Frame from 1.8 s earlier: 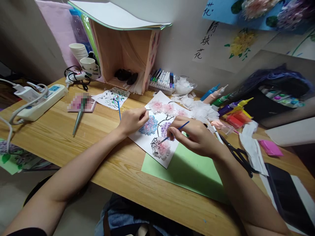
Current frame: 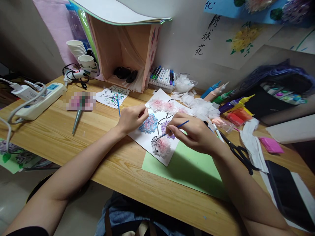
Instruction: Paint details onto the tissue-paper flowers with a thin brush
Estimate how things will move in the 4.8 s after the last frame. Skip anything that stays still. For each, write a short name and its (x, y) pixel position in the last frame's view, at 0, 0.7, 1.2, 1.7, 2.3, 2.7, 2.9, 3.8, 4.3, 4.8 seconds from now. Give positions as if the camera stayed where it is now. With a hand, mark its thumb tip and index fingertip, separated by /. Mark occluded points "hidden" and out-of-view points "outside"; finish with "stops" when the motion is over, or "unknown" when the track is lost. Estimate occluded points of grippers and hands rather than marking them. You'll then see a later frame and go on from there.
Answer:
thin blue paintbrush: (174, 130) (259, 94) (242, 101) (246, 99) (272, 93) (186, 127) (178, 130) (169, 135) (169, 134) (171, 132)
right hand: (169, 129)/(168, 135) (258, 87)/(239, 101) (245, 88)/(236, 103) (250, 85)/(242, 103) (281, 78)/(257, 99) (185, 124)/(180, 131) (174, 129)/(170, 135) (164, 135)/(162, 141) (164, 134)/(162, 139) (166, 132)/(165, 137)

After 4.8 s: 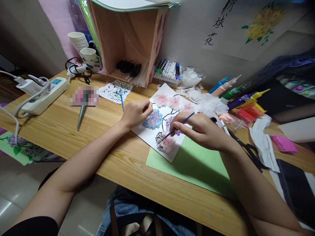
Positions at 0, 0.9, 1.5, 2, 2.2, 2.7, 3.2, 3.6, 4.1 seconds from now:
thin blue paintbrush: (178, 127) (179, 126) (181, 125) (232, 102) (314, 81) (264, 96) (270, 94) (267, 95) (270, 95)
right hand: (173, 127)/(171, 133) (174, 126)/(172, 132) (176, 124)/(173, 131) (225, 99)/(214, 110) (314, 66)/(283, 92) (272, 76)/(255, 104) (286, 73)/(255, 101) (276, 76)/(255, 102) (284, 74)/(257, 102)

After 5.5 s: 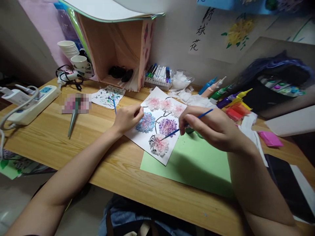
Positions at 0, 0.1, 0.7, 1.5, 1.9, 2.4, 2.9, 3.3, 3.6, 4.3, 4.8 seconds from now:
thin blue paintbrush: (186, 125) (177, 130) (170, 133) outside (254, 136) (253, 140) (263, 146) (259, 157) (268, 152) (271, 148) (255, 147)
white sheet with tissue-paper flowers: (156, 125) (156, 125) (156, 125) (156, 125) (153, 124) (152, 123) (159, 100) (160, 102) (164, 100) stops
small black ink bottle: (195, 124) (195, 124) (195, 124) (195, 124) (195, 124) (195, 124) (195, 124) (195, 124) (195, 124) (194, 111) (191, 105)
left hand: (142, 109)/(137, 118) (143, 109)/(138, 117) (143, 110)/(139, 117) (130, 102)/(130, 107) (142, 100)/(142, 102) (144, 98)/(141, 99) (143, 85)/(141, 85) (143, 86)/(144, 86) (164, 95)/(165, 90) (196, 116)/(193, 111) (194, 109)/(190, 105)
right hand: (188, 118)/(184, 131) (176, 123)/(176, 135) (168, 128)/(170, 139) outside/(310, 83) (259, 139)/(241, 133) (260, 143)/(240, 136) (275, 151)/(249, 142) (272, 167)/(247, 158) (272, 161)/(258, 155) (274, 157)/(262, 151) (258, 154)/(249, 148)

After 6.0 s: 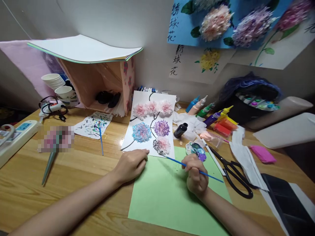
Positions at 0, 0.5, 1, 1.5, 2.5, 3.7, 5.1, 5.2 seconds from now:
thin blue paintbrush: (192, 168) (190, 169) (185, 172) (184, 171) (185, 174) (183, 179) (183, 180) (192, 180)
right hand: (193, 168)/(186, 170) (190, 168)/(182, 169) (183, 173)/(177, 172) (182, 172)/(176, 172) (184, 173)/(178, 174) (179, 180)/(172, 176) (182, 183)/(173, 178) (195, 180)/(184, 174)

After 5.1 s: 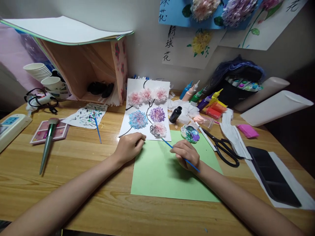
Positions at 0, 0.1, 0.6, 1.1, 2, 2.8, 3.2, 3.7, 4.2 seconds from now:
thin blue paintbrush: (179, 154) (187, 151) (210, 94) (206, 96) (182, 122) (170, 127) (170, 127) (177, 122) (178, 121)
right hand: (178, 157)/(170, 154) (190, 151)/(180, 148) (216, 85)/(205, 98) (215, 87)/(202, 98) (182, 118)/(177, 129) (169, 124)/(167, 131) (170, 124)/(169, 132) (175, 120)/(173, 129) (177, 116)/(174, 126)

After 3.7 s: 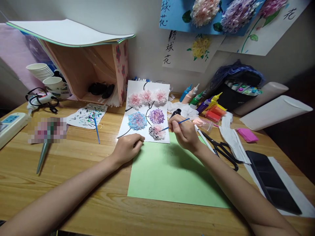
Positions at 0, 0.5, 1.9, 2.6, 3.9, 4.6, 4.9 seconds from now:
thin blue paintbrush: (175, 125) (176, 123) (205, 101) (206, 101) (174, 127) stops
right hand: (173, 122)/(171, 131) (175, 118)/(172, 128) (207, 96)/(198, 104) (214, 95)/(202, 104) (173, 125)/(169, 132) stops

